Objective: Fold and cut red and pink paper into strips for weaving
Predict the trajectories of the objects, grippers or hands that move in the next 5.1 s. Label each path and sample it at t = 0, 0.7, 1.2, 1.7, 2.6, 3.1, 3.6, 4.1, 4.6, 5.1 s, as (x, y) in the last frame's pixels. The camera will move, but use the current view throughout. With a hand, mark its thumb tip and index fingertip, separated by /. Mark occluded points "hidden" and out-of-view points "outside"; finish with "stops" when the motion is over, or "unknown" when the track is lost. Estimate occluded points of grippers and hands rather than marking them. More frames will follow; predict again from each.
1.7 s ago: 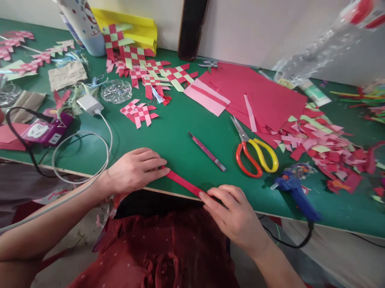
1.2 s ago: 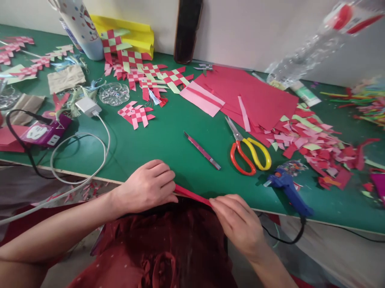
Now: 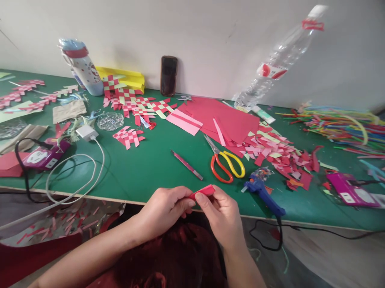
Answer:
red paper strip: (196, 195) (197, 197) (195, 197) (189, 196) (204, 189) (213, 188) (217, 190) (195, 188) (194, 184) (184, 195)
left hand: (191, 199)/(191, 207) (193, 199)/(188, 216) (190, 199)/(185, 214) (185, 197)/(179, 212) (179, 198)/(178, 208) (181, 207)/(181, 201) (180, 192)/(180, 201) (181, 195)/(178, 205) (173, 191)/(169, 199) (176, 194)/(174, 206)
right hand: (197, 193)/(196, 197) (204, 194)/(203, 195) (200, 191)/(198, 195) (217, 180)/(215, 185) (219, 178)/(218, 184) (198, 186)/(198, 195) (197, 186)/(197, 194) (196, 182)/(198, 190) (221, 180)/(219, 169) (192, 189)/(191, 191)

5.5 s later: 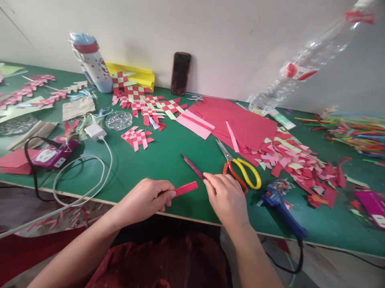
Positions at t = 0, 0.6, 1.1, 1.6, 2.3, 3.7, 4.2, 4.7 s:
red paper strip: (179, 191) (189, 198) (193, 191) (188, 192) (189, 193) (185, 192) (192, 218) (183, 189)
left hand: (174, 192)/(170, 204) (184, 196)/(176, 203) (181, 188)/(181, 187) (174, 183)/(177, 179) (182, 225)/(187, 197) (167, 214)/(171, 186) (180, 222)/(184, 207) (172, 204)/(182, 194)
right hand: (207, 179)/(205, 174) (194, 196)/(191, 199) (206, 193)/(203, 195) (203, 192)/(200, 195) (204, 193)/(201, 196) (195, 221)/(200, 197) (212, 226)/(202, 218) (198, 198)/(194, 200)

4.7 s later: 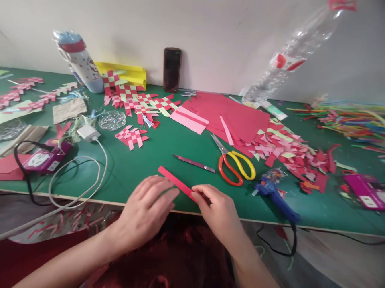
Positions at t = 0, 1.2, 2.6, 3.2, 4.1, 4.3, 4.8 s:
red paper strip: (179, 184) (172, 186) (170, 187) (174, 193) stops
purple craft knife: (194, 163) (225, 206) (208, 216) (205, 210) (207, 206) (202, 205) (203, 204)
left hand: (169, 198)/(178, 188) (191, 226)/(194, 192) (188, 202)/(189, 199) (180, 234)/(191, 200) (178, 237)/(193, 198) (178, 237)/(190, 195) (174, 236)/(185, 198)
right hand: (195, 191)/(191, 193) (231, 214)/(227, 204) (223, 226)/(212, 216) (220, 218)/(209, 209) (217, 209)/(207, 204) stops

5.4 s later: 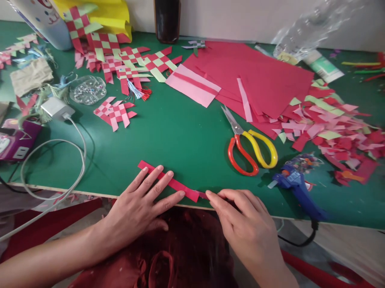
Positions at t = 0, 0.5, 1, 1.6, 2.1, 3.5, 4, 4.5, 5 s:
purple craft knife: (205, 195) (198, 191) (196, 188) (196, 181) (209, 207) (195, 189) (189, 183) (184, 179) (179, 176)
left hand: (168, 227)/(184, 192) (169, 228)/(185, 191) (170, 228)/(185, 191) (170, 227)/(184, 190) (170, 211)/(170, 178) (158, 203)/(165, 178) (158, 209)/(160, 172) stops
right hand: (218, 200)/(206, 193) (211, 194)/(200, 189) (208, 189)/(197, 185) (206, 183)/(196, 177) (223, 210)/(211, 202) (203, 192)/(196, 185) (198, 184)/(189, 179) (193, 182)/(185, 176) (188, 178)/(180, 172)

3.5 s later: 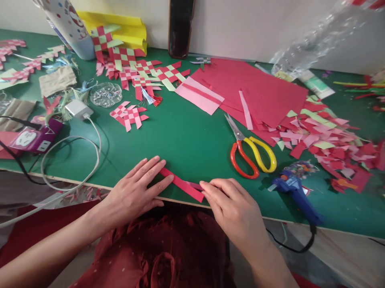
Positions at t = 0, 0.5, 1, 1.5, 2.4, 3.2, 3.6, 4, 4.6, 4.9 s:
purple craft knife: (200, 188) (195, 183) (192, 181) (187, 178) (189, 180) (186, 180) (182, 178) (183, 175) stops
left hand: (164, 200)/(172, 177) (163, 206)/(167, 171) (164, 209)/(167, 171) (164, 209)/(166, 170) (163, 210)/(168, 175) (158, 208)/(163, 174) (158, 211)/(162, 174) stops
right hand: (207, 191)/(201, 184) (203, 184)/(194, 179) (198, 181)/(191, 176) (194, 177)/(187, 172) (192, 179)/(185, 173) (192, 182)/(185, 174) (190, 178)/(182, 171) (188, 175)/(180, 169) stops

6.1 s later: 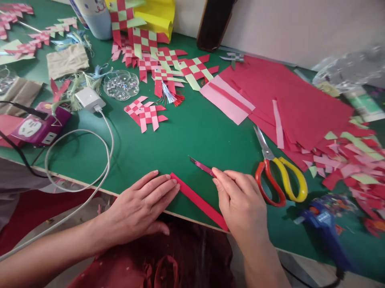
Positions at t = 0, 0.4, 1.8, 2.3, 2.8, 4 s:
red paper strip: (199, 201) (204, 200) (261, 197) (275, 206) (287, 215) (214, 207)
red paper strip: hidden hidden (197, 196) (291, 125) (285, 127) (285, 127)
left hand: (171, 231)/(179, 188) (179, 193)/(187, 182) (187, 195)/(187, 199) (305, 127)/(303, 117) (324, 142)/(333, 120) (187, 208)/(185, 212)
right hand: (221, 180)/(214, 168) (220, 215)/(217, 202) (299, 239)/(285, 231) unknown

